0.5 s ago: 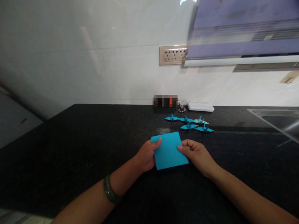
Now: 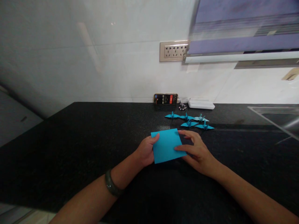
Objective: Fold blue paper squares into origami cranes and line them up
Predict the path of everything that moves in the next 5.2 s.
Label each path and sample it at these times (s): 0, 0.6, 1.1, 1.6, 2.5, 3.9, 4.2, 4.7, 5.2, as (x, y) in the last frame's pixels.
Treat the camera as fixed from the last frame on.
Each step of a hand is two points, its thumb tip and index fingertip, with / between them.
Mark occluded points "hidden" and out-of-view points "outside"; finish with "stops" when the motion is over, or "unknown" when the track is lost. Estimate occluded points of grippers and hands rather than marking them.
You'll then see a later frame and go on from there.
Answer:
blue origami paper sheet: (167, 146) (172, 140) (172, 142) (171, 142) (171, 146) (173, 127) (172, 129) (171, 129) (170, 127)
left hand: (160, 133)/(166, 135) (173, 149)/(168, 132) (169, 142)/(169, 139) (168, 141)/(169, 140) (169, 143)/(170, 143) (174, 121)/(170, 121) (173, 123)/(169, 124) (173, 123)/(169, 124) (170, 122)/(167, 122)
right hand: (181, 153)/(175, 150) (182, 144)/(182, 146) (180, 144)/(179, 141) (180, 141)/(182, 147) (179, 143)/(174, 140) (179, 121)/(174, 117) (177, 126)/(171, 123) (176, 126)/(173, 124) (181, 121)/(181, 126)

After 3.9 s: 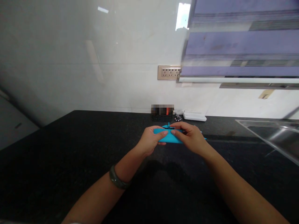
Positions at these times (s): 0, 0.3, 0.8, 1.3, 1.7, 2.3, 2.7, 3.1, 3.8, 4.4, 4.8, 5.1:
blue origami paper sheet: (169, 136) (168, 138) (167, 138) (167, 136) (168, 145) (169, 144) (167, 136) (169, 135) (165, 132) (167, 134) (169, 136) (170, 137)
left hand: (169, 132)/(166, 131) (169, 133)/(166, 134) (168, 133)/(166, 134) (166, 132)/(163, 132) (167, 139)/(167, 139) (167, 140)/(167, 142) (163, 133)/(163, 135) (166, 133)/(164, 135) (162, 130)/(161, 131) (165, 132)/(163, 135) (166, 133)/(164, 136) (166, 134)/(165, 137)
right hand: (174, 131)/(170, 128) (172, 135)/(167, 133) (171, 136)/(168, 134) (175, 131)/(175, 135) (175, 137)/(174, 139) (174, 137)/(174, 139) (169, 134)/(171, 127) (167, 135)/(165, 133) (169, 133)/(170, 136) (172, 130)/(172, 136) (172, 130)/(171, 132) (179, 125)/(176, 128)

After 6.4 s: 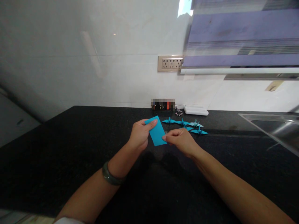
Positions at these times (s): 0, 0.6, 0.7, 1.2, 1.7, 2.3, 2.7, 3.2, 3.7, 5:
blue origami paper sheet: (156, 131) (160, 134) (162, 130) (170, 135) (163, 126) (162, 126) (164, 129) (166, 130) stops
left hand: (159, 121)/(155, 124) (164, 125)/(162, 127) (166, 127)/(165, 127) (171, 133)/(166, 139) (163, 125)/(160, 131) (162, 123)/(162, 124) (162, 123)/(166, 123) (163, 122)/(170, 125) (168, 128)/(170, 126) (169, 128)/(170, 127)
right hand: (163, 138)/(166, 142) (163, 135)/(168, 140) (165, 132)/(171, 138) (173, 123)/(176, 129) (167, 136)/(174, 142) (169, 137)/(164, 135) (169, 130)/(171, 134) (170, 127)/(174, 130) (172, 125)/(171, 125) (172, 124)/(171, 127)

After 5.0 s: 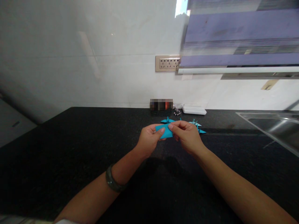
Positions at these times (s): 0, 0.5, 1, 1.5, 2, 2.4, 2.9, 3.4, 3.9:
blue origami paper sheet: (164, 131) (164, 131) (166, 137) (165, 138) (162, 135) (166, 140) (161, 132) (162, 141) (162, 133)
left hand: (167, 129)/(167, 128) (167, 129)/(168, 128) (166, 132)/(166, 133) (166, 133)/(166, 134) (161, 129)/(161, 130) (166, 133)/(166, 135) (160, 127)/(160, 127) (165, 134)/(162, 136) (163, 127)/(161, 128)
right hand: (170, 125)/(169, 128) (170, 125)/(169, 128) (169, 131)/(168, 133) (168, 133)/(168, 137) (173, 136)/(175, 140) (168, 130)/(171, 137) (169, 132)/(170, 137) (170, 138)/(172, 141) (168, 128)/(168, 133)

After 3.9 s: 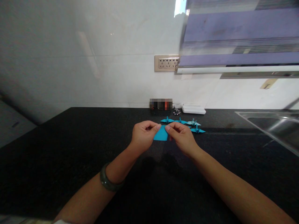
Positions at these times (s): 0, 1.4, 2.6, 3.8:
blue origami paper sheet: (161, 133) (160, 131) (168, 134) (166, 130)
left hand: (162, 126)/(160, 128) (159, 124)/(158, 126) (165, 130)/(165, 132) (163, 127)/(162, 130)
right hand: (167, 127)/(167, 132) (164, 132)/(167, 141) (172, 124)/(171, 128) (161, 131)/(162, 132)

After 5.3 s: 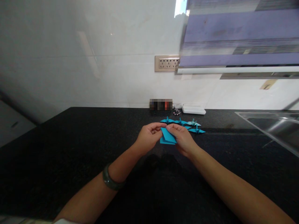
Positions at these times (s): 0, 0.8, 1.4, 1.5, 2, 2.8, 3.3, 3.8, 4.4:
blue origami paper sheet: (168, 136) (164, 131) (162, 134) (162, 134) (161, 136) (157, 135) (156, 135) (155, 135) (156, 138)
left hand: (167, 132)/(167, 126) (163, 130)/(163, 129) (161, 128)/(162, 128) (161, 128)/(161, 129) (160, 129)/(160, 130) (158, 129)/(158, 129) (158, 129)/(158, 128) (157, 127)/(158, 128) (161, 129)/(158, 131)
right hand: (167, 127)/(168, 131) (169, 126)/(169, 126) (169, 128)/(166, 124) (169, 128)/(166, 124) (170, 130)/(165, 126) (170, 138)/(162, 134) (168, 141)/(160, 135) stops

